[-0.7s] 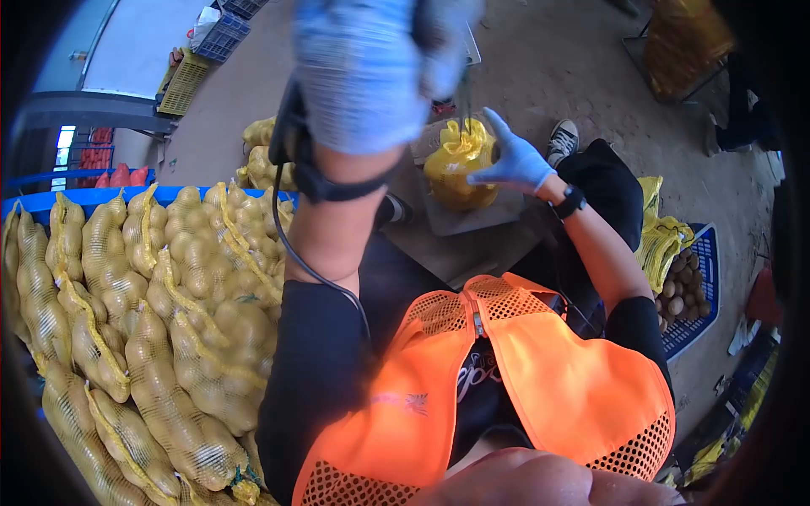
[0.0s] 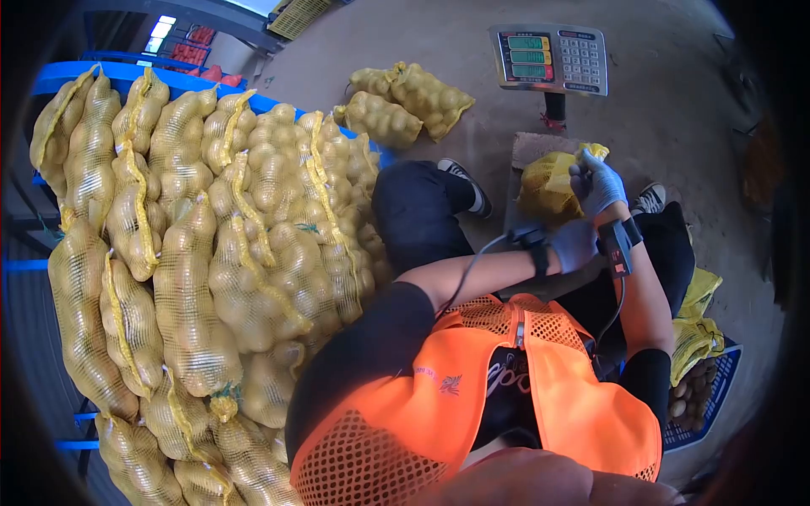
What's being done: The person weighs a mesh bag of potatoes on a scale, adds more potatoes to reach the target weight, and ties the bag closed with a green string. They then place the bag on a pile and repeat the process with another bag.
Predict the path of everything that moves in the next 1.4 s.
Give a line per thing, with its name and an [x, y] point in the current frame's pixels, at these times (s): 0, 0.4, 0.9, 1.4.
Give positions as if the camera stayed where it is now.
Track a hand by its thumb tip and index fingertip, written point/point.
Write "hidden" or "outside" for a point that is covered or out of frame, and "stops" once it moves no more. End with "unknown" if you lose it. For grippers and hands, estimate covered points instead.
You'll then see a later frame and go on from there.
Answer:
yellow mesh bag of potatoes: [554, 185] [577, 184] [588, 196] [586, 200]
left hand: [588, 221]/[591, 216] [574, 233]/[579, 228] [594, 167]/[587, 160] [586, 183]/[584, 184]
right hand: [583, 149]/[582, 156] [561, 178]/[566, 162] [560, 163]/[563, 163] [606, 144]/[580, 148]

